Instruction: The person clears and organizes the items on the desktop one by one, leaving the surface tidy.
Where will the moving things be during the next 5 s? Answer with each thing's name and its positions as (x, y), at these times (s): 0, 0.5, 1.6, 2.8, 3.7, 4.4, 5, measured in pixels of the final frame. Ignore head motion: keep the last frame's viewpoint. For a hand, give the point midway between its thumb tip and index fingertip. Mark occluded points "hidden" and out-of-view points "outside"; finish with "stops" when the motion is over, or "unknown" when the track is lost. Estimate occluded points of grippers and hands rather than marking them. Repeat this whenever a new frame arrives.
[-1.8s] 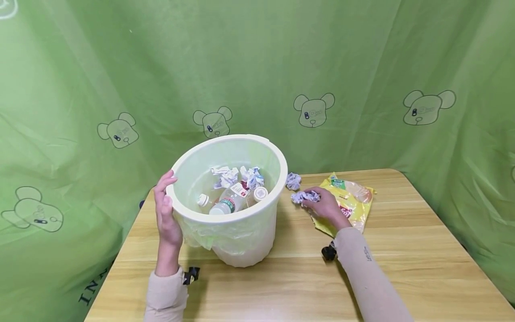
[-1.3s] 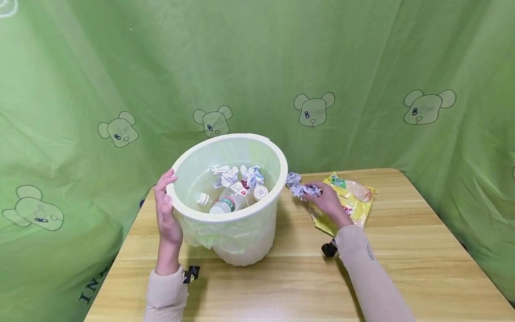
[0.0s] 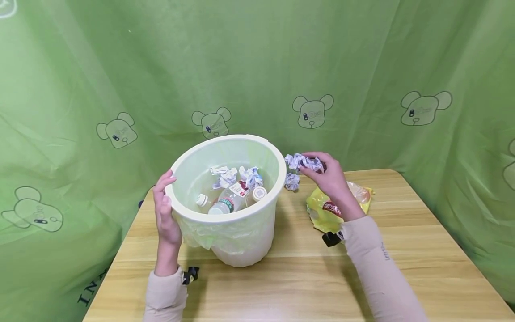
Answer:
elongated crumpled white and blue paper: (304, 163) (302, 151) (285, 129) (236, 146) (236, 186) hidden hidden
right hand: (314, 162) (311, 150) (295, 129) (248, 147) (243, 154) (247, 151) (283, 132)

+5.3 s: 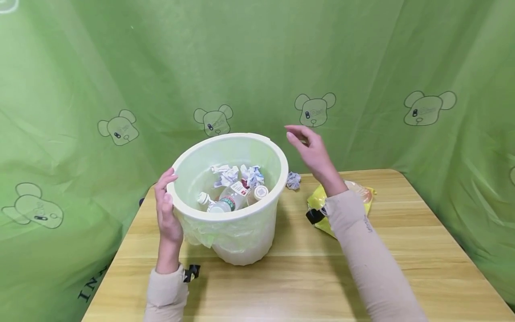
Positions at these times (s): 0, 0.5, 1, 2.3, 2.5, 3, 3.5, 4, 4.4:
small crumpled white and blue paper ball: (294, 182) (294, 182) (293, 184) (296, 184) (295, 181) (294, 163) (292, 148) (294, 135) (289, 131)
right hand: (299, 131) (306, 162) (302, 183) (308, 185) (308, 182) (307, 165) (306, 153) (309, 141) (306, 137)

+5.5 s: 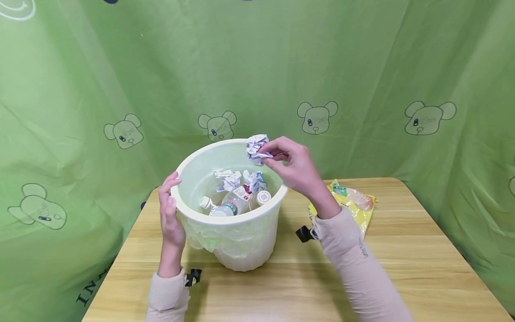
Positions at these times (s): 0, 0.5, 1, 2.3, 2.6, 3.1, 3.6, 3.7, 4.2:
small crumpled white and blue paper ball: (258, 149) (251, 153) (242, 179) stops
right hand: (275, 157) (270, 159) (270, 157) (275, 158) (286, 158) (316, 159) (359, 171) (369, 176) (379, 196)

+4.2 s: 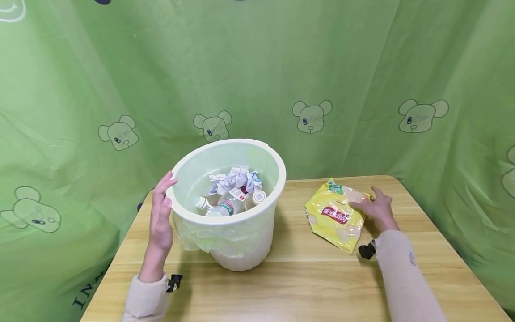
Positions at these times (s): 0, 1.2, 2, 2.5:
yellow Lay's chip bag: (336, 214) (340, 204) (338, 164) (332, 145)
right hand: (374, 194) (374, 184) (375, 151) (380, 133)

